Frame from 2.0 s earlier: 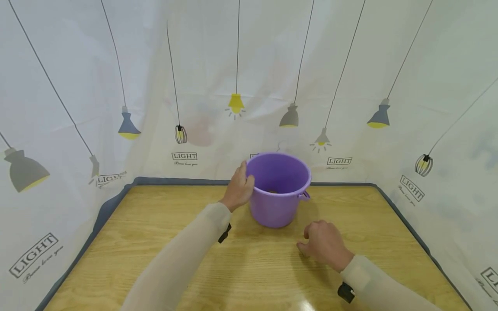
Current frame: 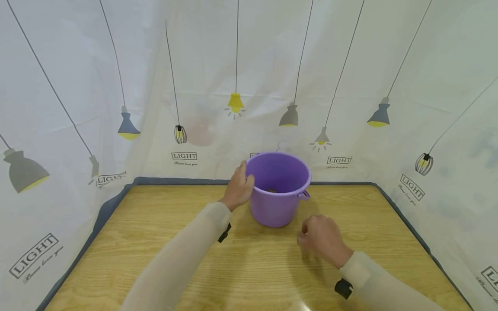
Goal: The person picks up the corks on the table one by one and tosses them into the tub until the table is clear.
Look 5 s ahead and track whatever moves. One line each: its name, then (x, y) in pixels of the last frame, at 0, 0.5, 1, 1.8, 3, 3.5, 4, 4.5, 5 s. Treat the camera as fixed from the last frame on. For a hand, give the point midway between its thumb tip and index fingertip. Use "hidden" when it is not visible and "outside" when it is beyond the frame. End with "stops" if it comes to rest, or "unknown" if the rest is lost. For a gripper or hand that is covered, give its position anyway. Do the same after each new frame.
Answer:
small brown cork: (300, 233) (300, 227) (300, 218) (300, 201) (295, 182) (292, 177) (291, 175) hidden hidden
right hand: (302, 234) (300, 226) (299, 218) (298, 201) (294, 184) (291, 180) stops

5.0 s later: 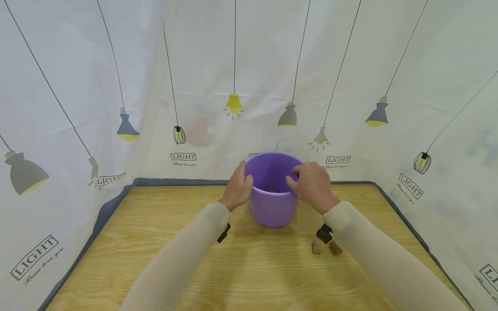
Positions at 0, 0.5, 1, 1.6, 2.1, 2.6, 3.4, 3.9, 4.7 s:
right hand: (288, 178) (290, 177) (294, 179) (299, 185) (301, 193) (305, 206) (307, 224) (311, 231) (315, 244)

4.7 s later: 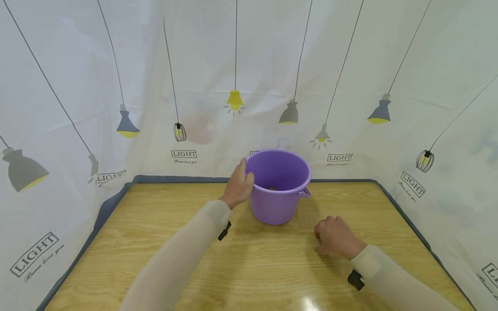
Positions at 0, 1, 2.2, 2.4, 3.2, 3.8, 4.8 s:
pale beige cork: hidden (315, 241) (308, 219) (307, 215) (304, 198) (303, 185) (294, 175)
right hand: (317, 243) (312, 239) (304, 220) (303, 215) (301, 197) (300, 186) (292, 175)

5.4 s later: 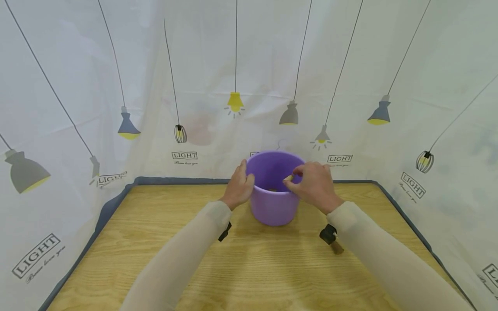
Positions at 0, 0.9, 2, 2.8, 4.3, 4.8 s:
right hand: (287, 178) (291, 178) (300, 183) (311, 196) (326, 220) (329, 230)

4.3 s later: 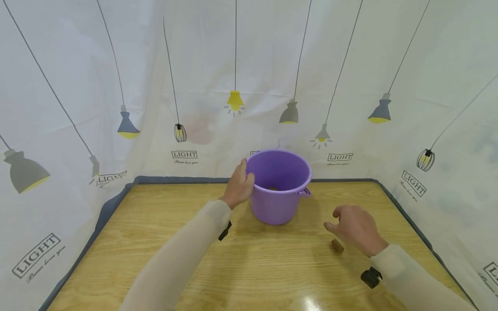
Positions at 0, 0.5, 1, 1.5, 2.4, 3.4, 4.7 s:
dark brown cork: (337, 246) (337, 246) (337, 246) (335, 243) (333, 235) (326, 210) (312, 184)
right hand: (327, 219) (330, 229) (335, 240) (337, 242) (336, 236) (321, 212) (307, 185)

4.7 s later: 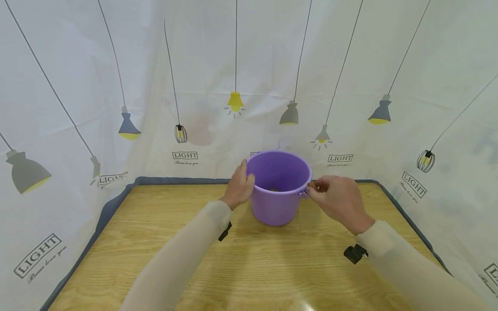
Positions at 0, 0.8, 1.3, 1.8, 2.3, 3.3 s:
dark brown cork: (312, 185) (301, 174) (295, 171) (291, 173) hidden hidden
right hand: (307, 186) (298, 177) (290, 174) (287, 177) (288, 175) (294, 172)

